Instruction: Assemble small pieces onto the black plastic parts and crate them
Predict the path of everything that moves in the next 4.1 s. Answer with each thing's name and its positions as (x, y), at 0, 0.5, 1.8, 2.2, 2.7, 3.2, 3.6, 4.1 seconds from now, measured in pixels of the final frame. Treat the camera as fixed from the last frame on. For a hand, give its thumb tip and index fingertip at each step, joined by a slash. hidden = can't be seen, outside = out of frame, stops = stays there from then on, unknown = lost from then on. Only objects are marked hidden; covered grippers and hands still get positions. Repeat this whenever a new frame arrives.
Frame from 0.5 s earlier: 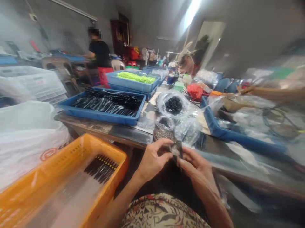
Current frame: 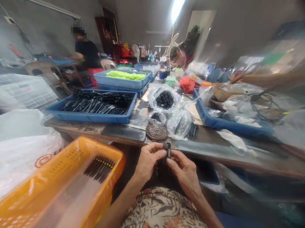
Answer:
long black plastic part: (167, 149) (162, 151) (164, 154) (161, 157) (159, 152) (156, 152) hidden hidden
left hand: (168, 152)/(166, 147) (164, 155)/(164, 150) (165, 155)/(165, 158) (164, 155)/(163, 157) (161, 153)/(159, 157) (158, 152)/(157, 155) (154, 154)/(154, 154) (146, 156)/(145, 152)
right hand: (167, 158)/(165, 153) (163, 159)/(161, 158) (177, 131)/(173, 132) (177, 133)/(174, 132) (169, 131)/(165, 130) (159, 118)/(156, 119) (158, 120)/(157, 121) (152, 120)/(155, 121)

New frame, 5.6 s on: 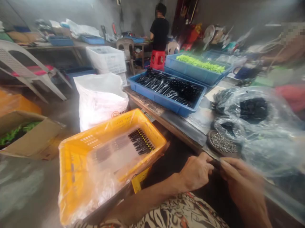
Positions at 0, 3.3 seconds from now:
left hand: (211, 167)/(214, 173) (211, 169)/(211, 163)

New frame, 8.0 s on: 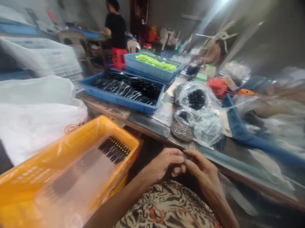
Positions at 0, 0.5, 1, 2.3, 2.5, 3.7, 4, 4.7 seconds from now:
long black plastic part: (184, 157) (190, 164) (194, 167) (181, 161) (179, 159) (167, 149) (164, 146) (173, 153)
left hand: (186, 159)/(185, 160) (189, 165)/(187, 166) (197, 170)/(195, 169) (186, 160)/(180, 161) (184, 160)/(178, 161) (171, 148)/(167, 152) (168, 146)/(164, 150) (176, 154)/(173, 155)
right hand: (186, 159)/(184, 152) (192, 164)/(189, 162) (198, 163)/(193, 167) (204, 134)/(201, 134) (207, 132)/(203, 135) (189, 104)/(189, 103) (193, 99)/(193, 98) (182, 147)/(180, 145)

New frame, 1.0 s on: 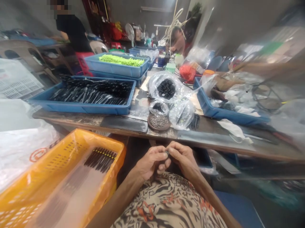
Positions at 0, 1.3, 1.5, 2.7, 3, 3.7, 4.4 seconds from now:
long black plastic part: (167, 154) (155, 152) (154, 151) (141, 145) (137, 143) (147, 147) (148, 149)
small black plastic clip: hidden hidden hidden hidden hidden (153, 138) (152, 145)
left hand: (169, 156)/(168, 155) (159, 150)/(155, 153) (157, 150)/(154, 153) (143, 143)/(142, 148) (139, 142)/(139, 147) (149, 147)/(148, 149) (150, 149)/(149, 151)
right hand: (169, 149)/(168, 154) (178, 120)/(176, 121) (179, 118)/(178, 121) (162, 96)/(162, 96) (163, 91)/(163, 90) (152, 139)/(153, 138) (154, 141)/(153, 142)

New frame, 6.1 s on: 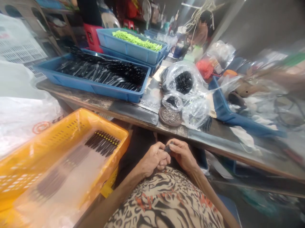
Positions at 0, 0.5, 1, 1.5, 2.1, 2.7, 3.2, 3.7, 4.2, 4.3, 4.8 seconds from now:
long black plastic part: (167, 149) (165, 147) (164, 145) (162, 144) (157, 140) (158, 141) (158, 142) (161, 145) (165, 143) stops
small black plastic clip: (168, 148) (167, 145) (167, 140) (165, 139) (160, 136) (161, 137) hidden hidden hidden hidden hidden
left hand: (171, 154)/(166, 150) (171, 151)/(165, 150) (168, 147)/(163, 147) (166, 147)/(161, 146) (161, 142)/(158, 143) (157, 144)/(159, 143) (160, 145)/(160, 145) (165, 147)/(161, 147) (165, 149)/(165, 145) (165, 148)/(166, 145) (165, 146)/(163, 147)
right hand: (170, 146)/(168, 148) (169, 144)/(167, 146) (173, 125)/(171, 121) (175, 125)/(173, 126) (166, 137)/(166, 142) (164, 141)/(163, 146) (161, 141)/(163, 146) (164, 141)/(163, 143) (167, 136)/(169, 143) stops

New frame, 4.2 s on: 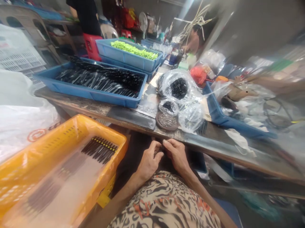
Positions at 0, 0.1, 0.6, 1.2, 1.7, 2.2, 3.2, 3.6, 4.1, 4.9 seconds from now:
left hand: (163, 153)/(163, 149) (162, 153)/(164, 150) (163, 150)/(160, 151) (163, 149)/(160, 149) (162, 149)/(159, 149) (161, 148)/(159, 149) (158, 147)/(156, 148) (157, 148)/(156, 149) (157, 148)/(158, 147) (157, 148)/(159, 146)
right hand: (164, 141)/(166, 148) (164, 140)/(166, 147) (163, 140)/(166, 149) (190, 124)/(185, 123) (186, 125)/(183, 125) (184, 129)/(183, 132) (161, 147)/(160, 147) (159, 147)/(160, 144) stops

